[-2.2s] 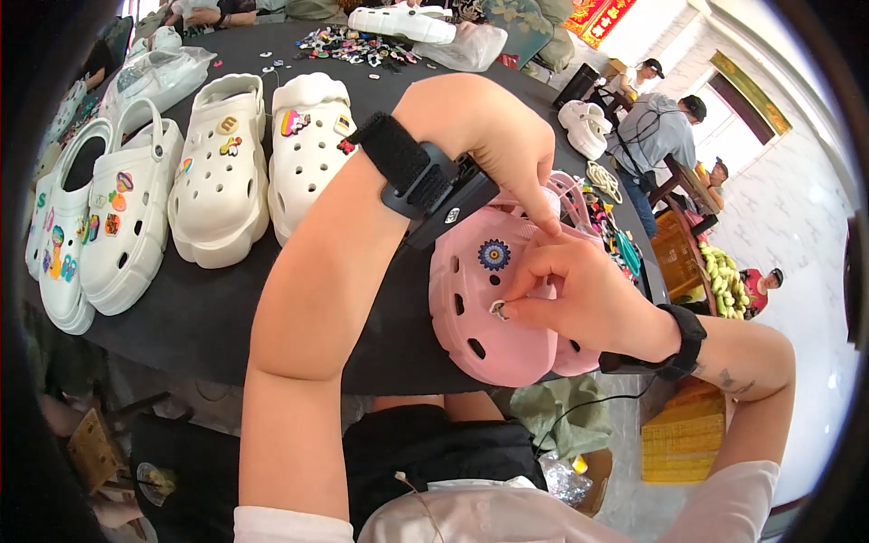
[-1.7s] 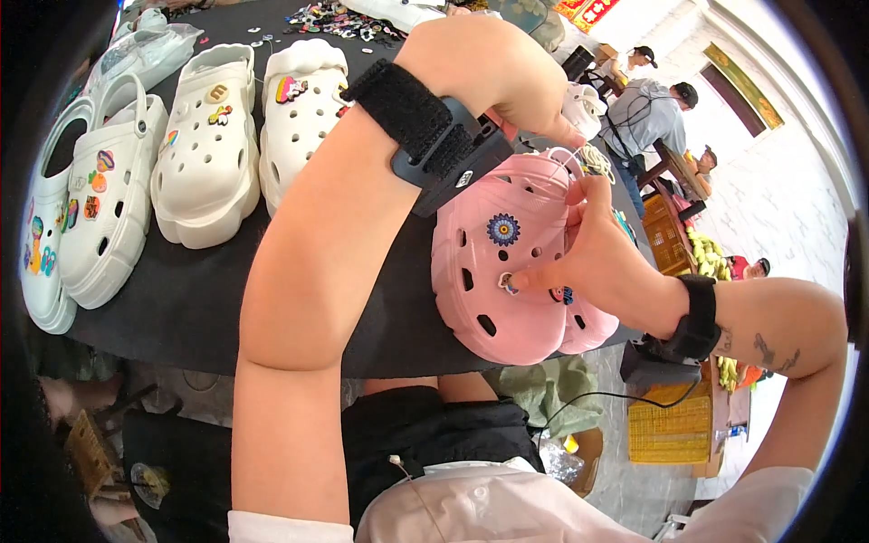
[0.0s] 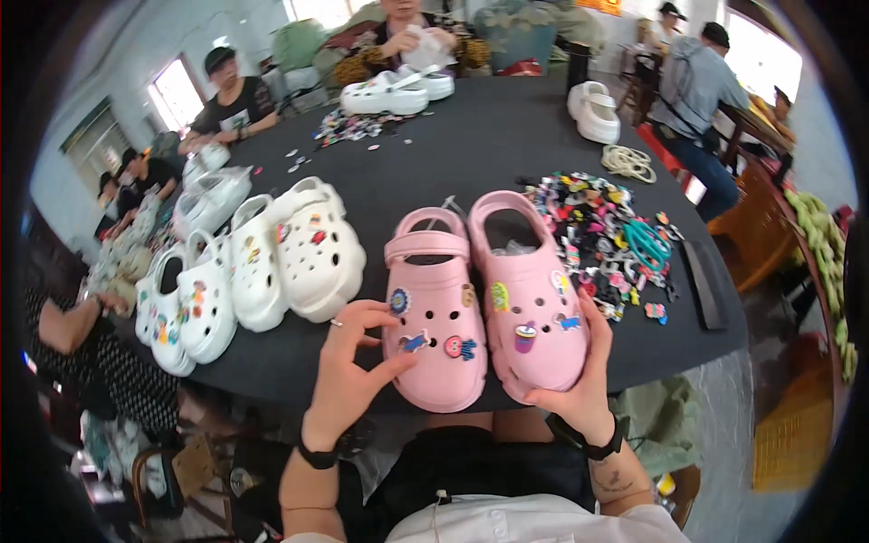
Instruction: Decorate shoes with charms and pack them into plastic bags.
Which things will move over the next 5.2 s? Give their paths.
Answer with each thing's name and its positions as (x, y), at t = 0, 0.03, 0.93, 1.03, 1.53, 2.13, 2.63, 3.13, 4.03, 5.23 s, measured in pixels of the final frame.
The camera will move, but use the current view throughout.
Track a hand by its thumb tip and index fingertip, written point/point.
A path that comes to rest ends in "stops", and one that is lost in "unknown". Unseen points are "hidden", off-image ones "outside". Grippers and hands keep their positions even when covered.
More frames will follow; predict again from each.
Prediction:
left hand: (409, 362)/(392, 324) (409, 363)/(390, 327) (404, 358)/(397, 327) (418, 373)/(403, 340) (464, 392)/(450, 353) (475, 388)/(470, 374) (467, 388)/(463, 361) (464, 382)/(440, 362) (435, 408)/(401, 355) (372, 361)/(358, 335)
right hand: (518, 404)/(585, 302) (518, 404)/(585, 301) (521, 399)/(582, 302) (518, 399)/(580, 303) (515, 399)/(571, 314) (514, 402)/(572, 313) (512, 405)/(573, 313) (512, 404)/(563, 325) (527, 413)/(583, 307) (570, 249)/(555, 242)

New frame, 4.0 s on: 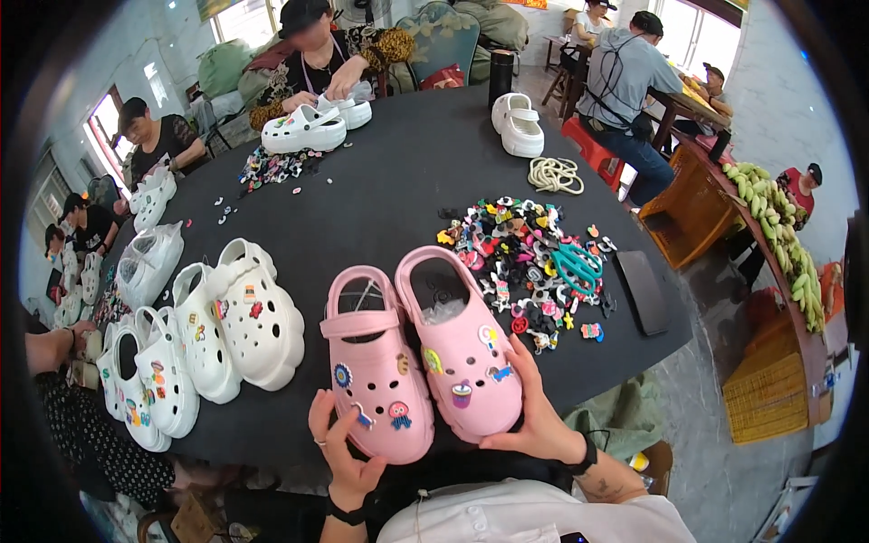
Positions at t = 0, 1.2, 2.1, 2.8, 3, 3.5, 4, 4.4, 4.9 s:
black and yellow charm: hidden (486, 311) (389, 434) (370, 391) (372, 387) (376, 388) stops
left hand: (396, 455)/(355, 414) (332, 426)/(314, 404) (396, 450)/(377, 423) (361, 403)/(356, 380) (361, 397)/(359, 379) (367, 398)/(353, 348) (366, 392)/(357, 345) (375, 392)/(366, 363) (376, 398)/(368, 376)
right hand: (479, 445)/(515, 348) (493, 303)/(478, 297) (537, 333)/(522, 315) (540, 335)/(539, 320) (535, 338)/(536, 323) (533, 342)/(533, 325) (528, 344)/(528, 331) (527, 346)/(527, 335) (524, 348)/(522, 342)

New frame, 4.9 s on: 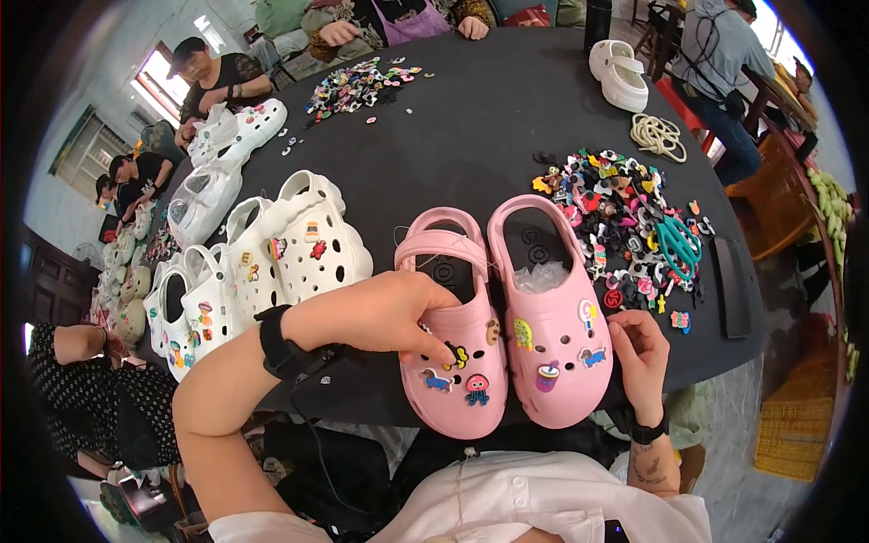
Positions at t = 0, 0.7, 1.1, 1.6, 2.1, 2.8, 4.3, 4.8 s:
red cartoon charm: hidden hidden hidden hidden hidden hidden (637, 220) (609, 296)
left hand: (450, 367)/(443, 337) (460, 398)/(419, 371) (440, 399)/(401, 357) (407, 394)/(402, 351) (408, 389)/(400, 351) (413, 381)/(399, 351) stops
right hand: (612, 327)/(611, 321) (616, 328)/(614, 322) (608, 335)/(606, 326) (666, 291)/(660, 258) (655, 212)/(644, 186) (639, 313)/(621, 275) (632, 241)/(629, 218) (619, 310)/(610, 284)

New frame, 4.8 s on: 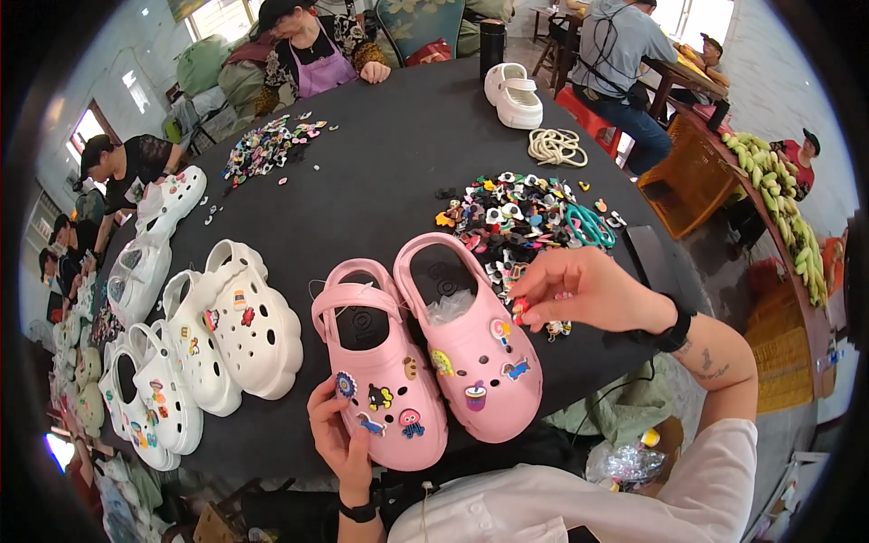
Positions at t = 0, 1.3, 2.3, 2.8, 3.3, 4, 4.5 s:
red cartoon charm: (520, 310) (484, 361) (477, 363) (476, 365) (486, 361) stops
left hand: (360, 425)/(343, 400) (365, 428)/(346, 403) (359, 426)/(341, 400) (356, 422)/(338, 398) (356, 423)/(339, 397) (354, 425)/(330, 411) outside
right hand: (532, 320)/(518, 298) (491, 366)/(476, 323) (478, 359)/(477, 322) (479, 351)/(473, 325) (529, 426)/(543, 323) (514, 429)/(519, 336) (677, 516)/(639, 534)

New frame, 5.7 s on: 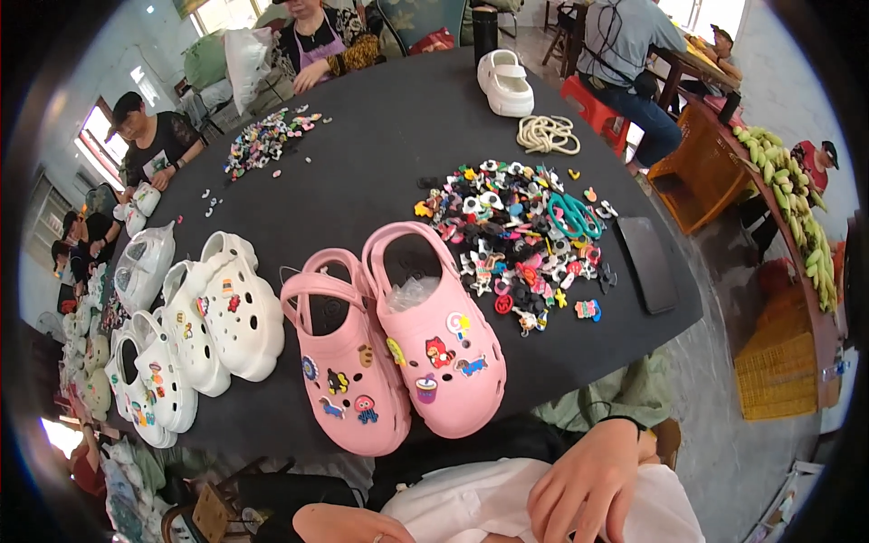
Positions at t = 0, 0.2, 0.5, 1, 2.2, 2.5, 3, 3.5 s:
purple charm: hidden hidden hidden hidden (466, 312) (461, 336) (482, 255) hidden
left hand: outside outside (304, 490)/(323, 471) (283, 417)/(313, 421) (282, 415)/(317, 423) (286, 416)/(319, 422) (292, 411)/(323, 414) (326, 402)/(334, 405)
right hand: (621, 542)/outside (601, 488)/(560, 483) (529, 215)/(518, 201) (509, 172)/(488, 168) (483, 303)/(470, 292) (482, 331)/(469, 320) (512, 263)/(495, 236) (509, 393)/(506, 313)

